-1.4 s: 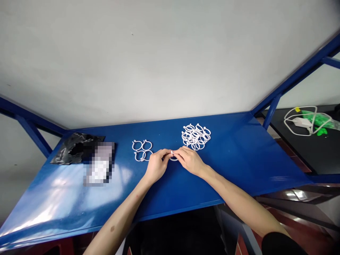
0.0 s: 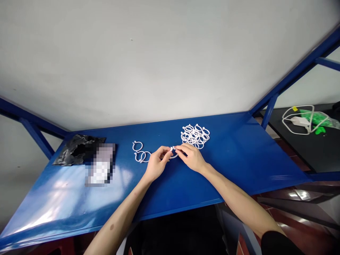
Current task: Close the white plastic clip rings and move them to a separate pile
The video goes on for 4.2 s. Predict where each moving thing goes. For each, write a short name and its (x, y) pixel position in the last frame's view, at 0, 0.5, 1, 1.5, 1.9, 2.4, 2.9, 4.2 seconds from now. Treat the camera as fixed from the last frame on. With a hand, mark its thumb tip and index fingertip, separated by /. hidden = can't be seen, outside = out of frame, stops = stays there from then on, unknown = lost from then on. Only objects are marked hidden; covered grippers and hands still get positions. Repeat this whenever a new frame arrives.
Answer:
white plastic clip ring: (173, 153) (174, 158) (198, 136) hidden hidden hidden hidden hidden
white plastic clip ring: (138, 146) (138, 146) (138, 146) (167, 151) (175, 154) (174, 156) (202, 136) hidden
white plastic clip ring: (140, 157) (140, 157) (140, 157) (140, 157) (140, 157) (140, 157) hidden (176, 157)
left hand: (171, 151)/(171, 151) (172, 155)/(172, 159) (138, 143)/(133, 143) (163, 148)/(162, 151) (172, 151)/(172, 152) (171, 154)/(173, 156) (149, 149)/(152, 141) (167, 150)/(170, 152)
right hand: (177, 151)/(174, 149) (176, 156)/(173, 157) (194, 133)/(191, 131) (178, 149)/(175, 145) (176, 151)/(172, 149) (176, 154)/(173, 155) (198, 132)/(195, 132) (176, 152)/(171, 149)

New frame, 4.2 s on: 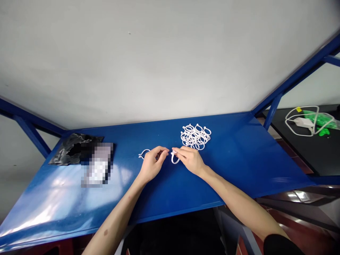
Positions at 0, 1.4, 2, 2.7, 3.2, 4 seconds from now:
white plastic clip ring: (175, 157) (204, 133) hidden hidden hidden hidden
white plastic clip ring: (146, 154) (152, 153) (159, 155) (161, 155) (165, 159) (170, 155)
left hand: (167, 151)/(169, 152) (149, 150)/(149, 152) (156, 152)/(157, 153) (157, 152)/(157, 154) (165, 151)/(163, 156) (169, 153)/(171, 155)
right hand: (175, 153)/(170, 149) (204, 130)/(203, 127) (183, 142)/(188, 130) (183, 143)/(191, 128) (169, 162)/(167, 162) (171, 157)/(171, 159)

